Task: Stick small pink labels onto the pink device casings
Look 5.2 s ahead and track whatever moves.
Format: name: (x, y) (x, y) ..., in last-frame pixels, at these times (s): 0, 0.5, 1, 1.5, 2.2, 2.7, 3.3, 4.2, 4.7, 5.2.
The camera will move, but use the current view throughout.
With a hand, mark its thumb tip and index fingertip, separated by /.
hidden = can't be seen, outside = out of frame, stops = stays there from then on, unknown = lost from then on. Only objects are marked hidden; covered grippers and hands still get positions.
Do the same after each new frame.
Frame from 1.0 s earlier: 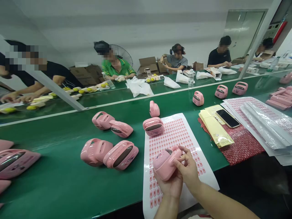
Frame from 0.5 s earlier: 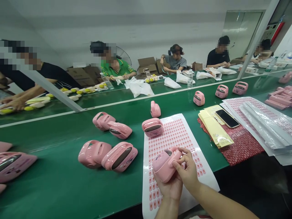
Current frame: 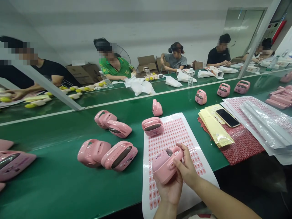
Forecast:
pink device casing with handle: (167, 164) (150, 168) (148, 169) (148, 165) (156, 159) (156, 153) (154, 156) (155, 153) (154, 157) (153, 161)
left hand: (159, 165)/(166, 153) (141, 173)/(152, 155) (135, 177)/(149, 159) (134, 172)/(143, 158) (142, 160)/(149, 151) (142, 153)/(151, 145) (140, 157)/(151, 149) (141, 156)/(152, 148) (140, 158)/(150, 151) (140, 164)/(150, 153)
right hand: (175, 156)/(177, 144) (174, 193)/(171, 191) (175, 194)/(169, 187) (174, 195)/(170, 183) (176, 181)/(173, 164) (177, 175)/(173, 163) (173, 187)/(172, 187) (173, 190)/(172, 185) (172, 189)/(170, 188) (175, 186)/(177, 189)

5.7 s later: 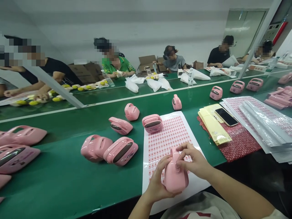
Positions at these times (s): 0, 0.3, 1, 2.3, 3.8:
pink device casing with handle: (176, 173) (175, 173) (174, 171) (179, 97) (179, 97)
pink device casing with handle: (177, 103) (177, 103) (177, 103) (171, 115) hidden
left hand: (175, 192)/(169, 161) (175, 192)/(168, 161) (174, 191)/(166, 160) (172, 135)/(172, 134) unknown
right hand: (174, 164)/(177, 165) (175, 166)/(177, 168) (177, 167)/(174, 167) (183, 120)/(185, 121) (206, 134)/(204, 133)

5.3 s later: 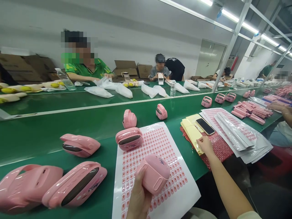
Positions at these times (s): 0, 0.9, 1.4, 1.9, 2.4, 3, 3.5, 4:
pink device casing with handle: (153, 174) (158, 167) (163, 167) (160, 167) (141, 179) (138, 179) (135, 180) (142, 181)
left hand: (149, 166)/(148, 158) (152, 159)/(148, 154) (158, 158)/(151, 154) (157, 158)/(150, 154) (123, 175)/(133, 167) (124, 178)/(133, 168) (114, 185)/(129, 171) (128, 186)/(141, 167)
right hand: (197, 140)/(198, 142) (181, 152)/(183, 153) (165, 163)/(168, 164) (165, 162)/(167, 164) (205, 138)/(207, 142) outside/(147, 213) (153, 217)/outside (148, 179)/(149, 184)

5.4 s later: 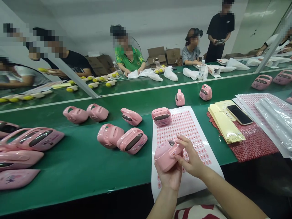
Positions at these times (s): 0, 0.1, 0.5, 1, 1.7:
pink device casing with handle: (168, 154) (168, 155) (146, 156) (165, 161) (180, 171)
left hand: (161, 154)/(167, 144) (160, 154)/(166, 143) (132, 162)/(142, 146) (168, 181)/(150, 152) (178, 189)/(172, 160)
right hand: (177, 155)/(174, 143) (178, 155)/(174, 145) (173, 183)/(170, 179) (182, 158)/(184, 161) (180, 162)/(183, 165)

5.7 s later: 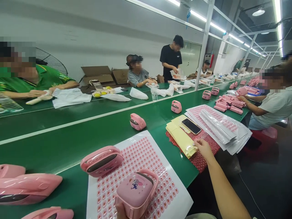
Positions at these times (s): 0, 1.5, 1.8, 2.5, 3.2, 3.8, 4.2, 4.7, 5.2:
pink device casing with handle: (137, 191) (142, 190) (130, 199) (108, 218) (114, 217) (120, 209) (121, 210) outside outside
left hand: (115, 204)/(129, 182) (127, 190)/(131, 180) (105, 211)/(112, 194) outside/(88, 215) outside/(110, 204) outside/(119, 192) outside/(117, 195) outside outside
right hand: (193, 141)/(195, 144) (176, 158)/(175, 160) (193, 142)/(194, 145) outside (128, 209)/(132, 211) (128, 204)/(133, 210) (124, 212)/(134, 182) outside outside

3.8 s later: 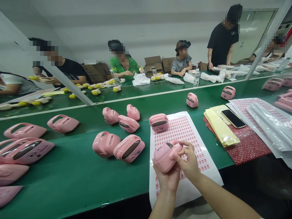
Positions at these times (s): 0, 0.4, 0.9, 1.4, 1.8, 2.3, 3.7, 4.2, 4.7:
pink device casing with handle: (167, 156) (168, 156) (143, 165) (145, 169) (176, 178) (179, 178) (182, 170) (181, 138) (183, 100)
left hand: (158, 156)/(167, 146) (157, 157)/(166, 146) (130, 169)/(143, 154) (135, 180)/(134, 163) (180, 194)/(166, 165) (182, 192)/(170, 166) (186, 187)/(174, 163) (176, 143)/(175, 133) (181, 142)/(181, 139)
right hand: (174, 154)/(176, 159) (172, 157)/(179, 142) (169, 185)/(167, 174) (169, 183)/(170, 186) (177, 168)/(179, 169) (179, 171)/(181, 172) (183, 161)/(174, 148) (188, 127)/(192, 130) (184, 98)/(185, 99)

